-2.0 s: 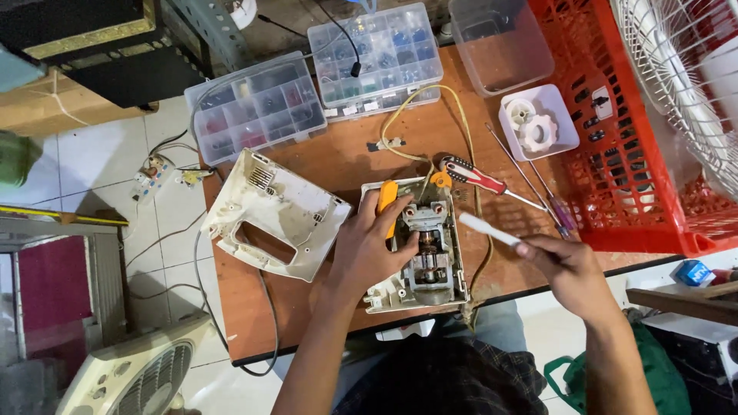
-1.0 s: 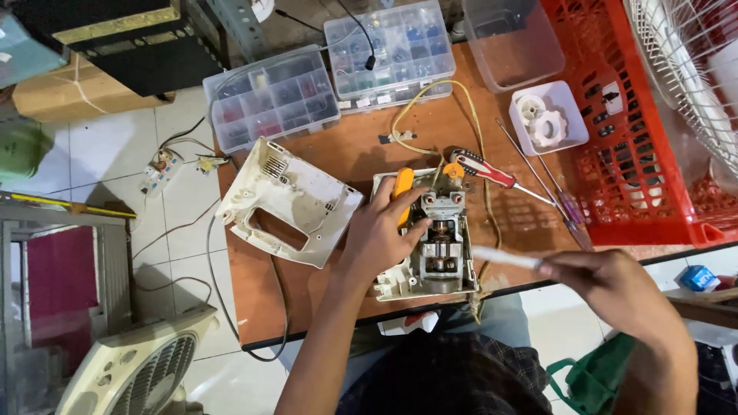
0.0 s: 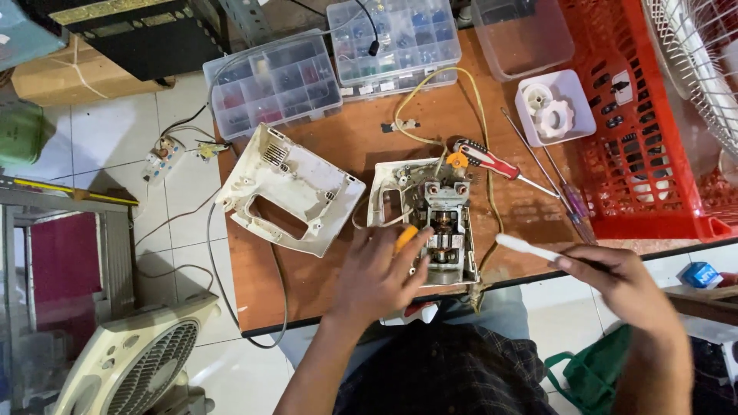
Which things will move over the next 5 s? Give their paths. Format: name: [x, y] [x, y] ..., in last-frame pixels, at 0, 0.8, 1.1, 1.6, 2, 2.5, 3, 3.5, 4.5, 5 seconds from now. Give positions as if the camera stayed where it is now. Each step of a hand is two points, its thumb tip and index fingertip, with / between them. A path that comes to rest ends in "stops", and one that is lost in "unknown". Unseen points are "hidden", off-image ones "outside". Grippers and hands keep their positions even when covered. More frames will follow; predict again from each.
white toothbrush: [544, 254] [488, 219] [536, 206] [514, 196] [547, 169] [638, 73] [535, 142] [513, 170] [445, 28] outside
orange plastic ejector lever: [406, 239] [400, 232] [402, 235] [401, 232] [400, 231] [404, 231] [405, 236] [346, 217] [346, 214] [337, 190]
yellowish power cord: [480, 104] [480, 104] [480, 104] [483, 106] [487, 111] [502, 99] [488, 99] [484, 95] [483, 19] [567, 1]
flag-pattern screwdriver: [500, 166] [500, 166] [500, 166] [500, 166] [500, 166] [535, 146] [522, 135] stops
left hand: [425, 266]/[428, 228] [462, 287]/[411, 220] [451, 290]/[415, 212] [446, 286]/[414, 211] [448, 288]/[413, 219] [442, 290]/[416, 220] [439, 286]/[422, 227] [374, 239]/[366, 214] [369, 225]/[372, 207] [366, 197]/[361, 191]
right hand: [564, 267]/[549, 263] [460, 252]/[455, 232] [502, 240]/[526, 244] [487, 239]/[515, 236] [510, 230]/[520, 213] [603, 128]/[596, 128] [562, 192]/[543, 175] [474, 220]/[483, 207] [410, 104]/[451, 99] [455, 39]/[473, 46]

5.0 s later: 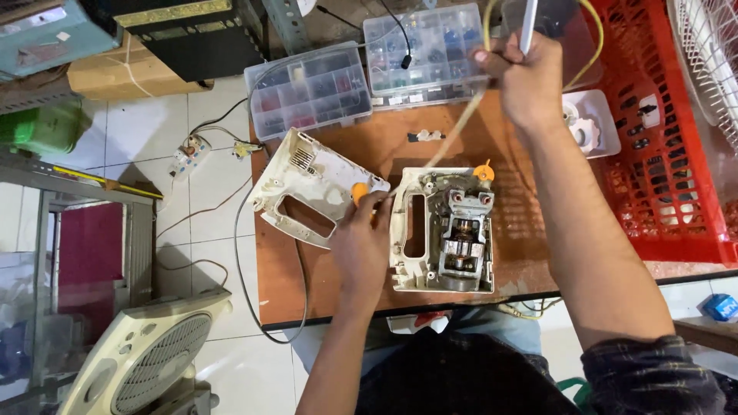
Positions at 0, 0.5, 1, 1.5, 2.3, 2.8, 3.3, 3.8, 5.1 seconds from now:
white toothbrush: [530, 14] [429, 101] [506, 51] [495, 119] [533, 120] [545, 143] [573, 94] [544, 212] [596, 195]
orange plastic ejector lever: [361, 195] [383, 141] [393, 173] [364, 206] [388, 209] [397, 196] [394, 196] [401, 207] [467, 178]
white mixer housing half with wiring: [442, 231] [440, 231] [455, 218] [452, 217] [466, 214] [467, 207] stops
metal mixer motor: [464, 237] [464, 237] [464, 237] [464, 237] [464, 237] [464, 237] [464, 237] [464, 237] [492, 209]
yellowish power cord: [597, 29] [534, 68] [498, 82] [510, 91] [510, 91] [510, 91] [515, 108] [522, 114] [522, 114]
small orange speed switch knob: [484, 173] [484, 173] [484, 173] [484, 173] [484, 173] [484, 173] [484, 173] [484, 173] [568, 213]
left hand: [389, 203]/[384, 197] [403, 156]/[403, 147] [412, 196]/[411, 184] [392, 225]/[386, 206] [410, 235]/[403, 204] [392, 205]/[394, 159] [393, 203]/[359, 163] [401, 201]/[394, 166] [489, 238]/[478, 187]
right hand: [485, 58]/[502, 66] [438, 144]/[429, 143] [517, 104]/[519, 95] [486, 154]/[511, 149] [507, 156]/[519, 164] [516, 187]/[532, 196] [537, 141]/[565, 151] [537, 258]/[538, 228] [543, 238]/[581, 236]

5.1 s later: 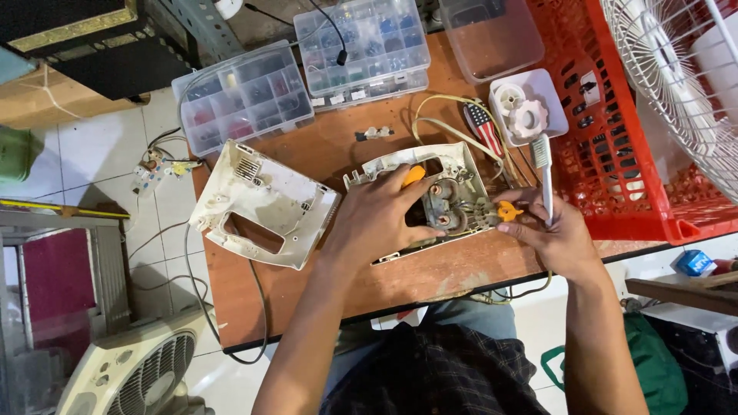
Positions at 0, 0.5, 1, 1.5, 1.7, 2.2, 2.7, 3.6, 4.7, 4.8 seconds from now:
white toothbrush: [547, 181] [550, 181] [559, 185] [489, 203] [468, 190] [504, 180] [518, 219] [503, 230] hidden hidden
orange plastic ejector lever: [414, 176] [428, 178] [364, 179] [336, 218] [338, 223] [321, 241] [327, 239] [331, 268] [311, 292] [311, 292]
metal mixer motor: [441, 207] [446, 208] [428, 225] [428, 225] [428, 225] [428, 225] [428, 225] [428, 225] [433, 227] [434, 230]
small orange speed switch knob: [507, 211] [494, 211] [494, 222] [494, 222] [494, 222] [494, 222] [494, 222] [494, 222] hidden hidden
left hand: [441, 238]/[427, 184] [442, 239]/[437, 187] [371, 191]/[380, 157] [373, 249]/[356, 210] [376, 257]/[361, 212] [360, 243]/[357, 209] [344, 242]/[343, 191] [342, 266]/[328, 247] [403, 270]/[374, 230] [397, 278]/[371, 241]
right hand: [499, 230]/[536, 224] [491, 229]/[534, 229] [517, 227]/[550, 230] [470, 261]/[505, 239] [474, 252]/[472, 172] [499, 254]/[491, 193] [525, 233]/[534, 254] [512, 224]/[524, 213] [460, 258]/[454, 200] [455, 254]/[456, 206]

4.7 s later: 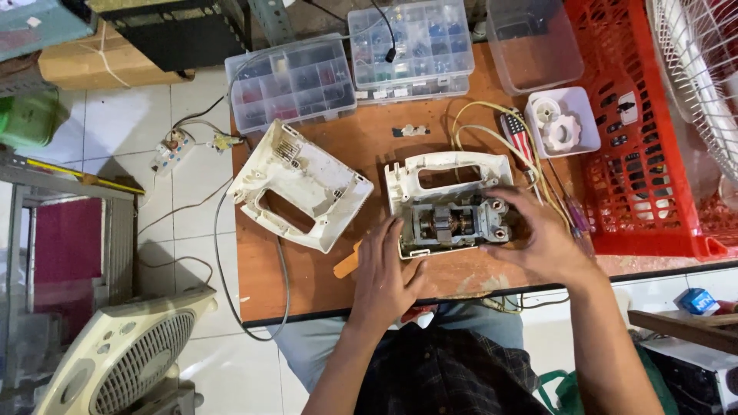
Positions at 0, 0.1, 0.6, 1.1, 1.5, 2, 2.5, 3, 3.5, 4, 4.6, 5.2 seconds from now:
orange plastic ejector lever: [348, 264] [348, 264] [348, 264] [348, 264] [348, 264] [348, 264] [348, 264] [348, 264] [348, 264] [369, 258] [473, 188] [515, 203]
white mixer housing half with wiring: [450, 203] [452, 205] [444, 193] [462, 175] [454, 171] [453, 171] [446, 171] [440, 177] stops
metal mixer motor: [459, 222] [459, 226] [462, 214] [406, 164] [400, 164] [400, 165] [428, 165] [468, 179] [452, 184] stops
small orange speed switch knob: hidden hidden hidden [510, 151] [505, 164] [509, 176] [516, 178] [516, 189] [516, 189] [521, 187] [516, 200] [521, 196]
left hand: [426, 261]/[404, 218] [420, 269]/[399, 229] [462, 244]/[449, 176] [444, 188]/[414, 145] [423, 181]/[398, 146] [422, 181]/[408, 144] [466, 205]/[438, 147] [496, 200]/[460, 152] [459, 207]/[440, 170] [372, 275]/[359, 237] [450, 202]/[460, 162] [519, 226]/[484, 191]
right hand: [483, 255]/[483, 197] [477, 251]/[484, 204] [462, 245]/[460, 187] [488, 243]/[523, 190] [510, 220]/[523, 198] [500, 223]/[505, 211] [519, 222]/[521, 204] [513, 213]/[517, 205] [509, 212]/[515, 208] [517, 196]/[518, 183] [500, 213]/[518, 198] [540, 230]/[542, 186]

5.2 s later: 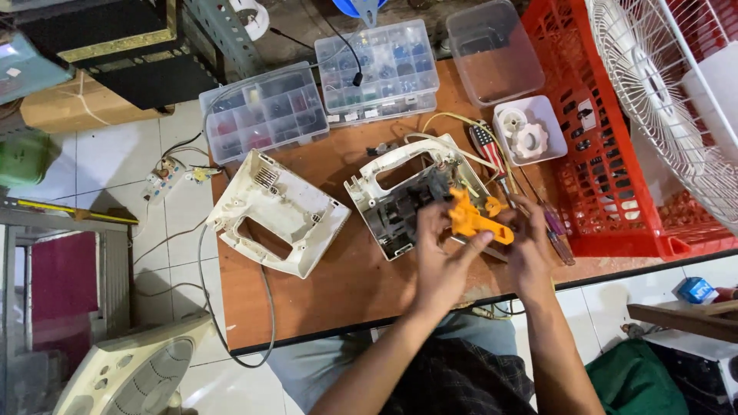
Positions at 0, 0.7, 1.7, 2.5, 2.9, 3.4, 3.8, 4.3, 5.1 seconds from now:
orange plastic ejector lever: [475, 220] [462, 271] [415, 280] [414, 286] [413, 295] [396, 285] [400, 284] [396, 291] [410, 281]
left hand: [491, 238]/[456, 205] [450, 265]/[465, 255] [424, 292]/[421, 282] [437, 297]/[437, 271] [431, 307]/[434, 284] [418, 292]/[420, 266] [423, 292]/[428, 261] [426, 301]/[430, 271] [422, 289]/[435, 264]
right hand: [515, 238]/[515, 195] [503, 253]/[516, 234] [507, 242]/[507, 231] [453, 292]/[450, 278] [442, 297]/[441, 274] [482, 222]/[496, 219] [460, 279]/[463, 260] [440, 294]/[428, 276] [445, 296]/[443, 248]

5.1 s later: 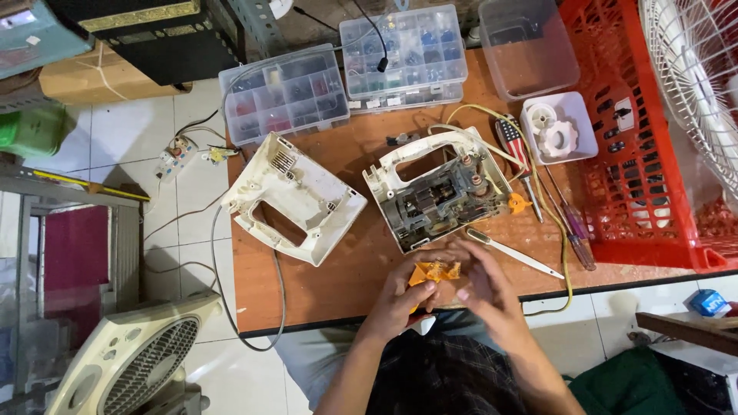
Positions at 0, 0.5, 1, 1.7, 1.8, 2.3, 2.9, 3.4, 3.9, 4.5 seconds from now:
orange plastic ejector lever: [432, 274] [413, 198] [424, 168] [446, 142] [451, 142] [440, 169] [431, 217] [430, 180] [446, 186] [479, 197]
left hand: [437, 283]/[451, 258] [397, 183]/[426, 162] [408, 144]/[436, 131] [436, 115]/[457, 104] [445, 119]/[466, 110] [451, 170]/[464, 171] [456, 220]/[455, 215] [448, 172]/[452, 181] [435, 158]/[458, 163] [395, 159]/[404, 145]
right hand: [459, 292]/[460, 242] [506, 205]/[513, 175] [517, 181]/[521, 163] [527, 178]/[517, 160] [526, 185]/[518, 166] [497, 212]/[493, 187] [456, 249]/[458, 231] [500, 204]/[503, 175] [473, 238]/[466, 207] [494, 227]/[482, 225]

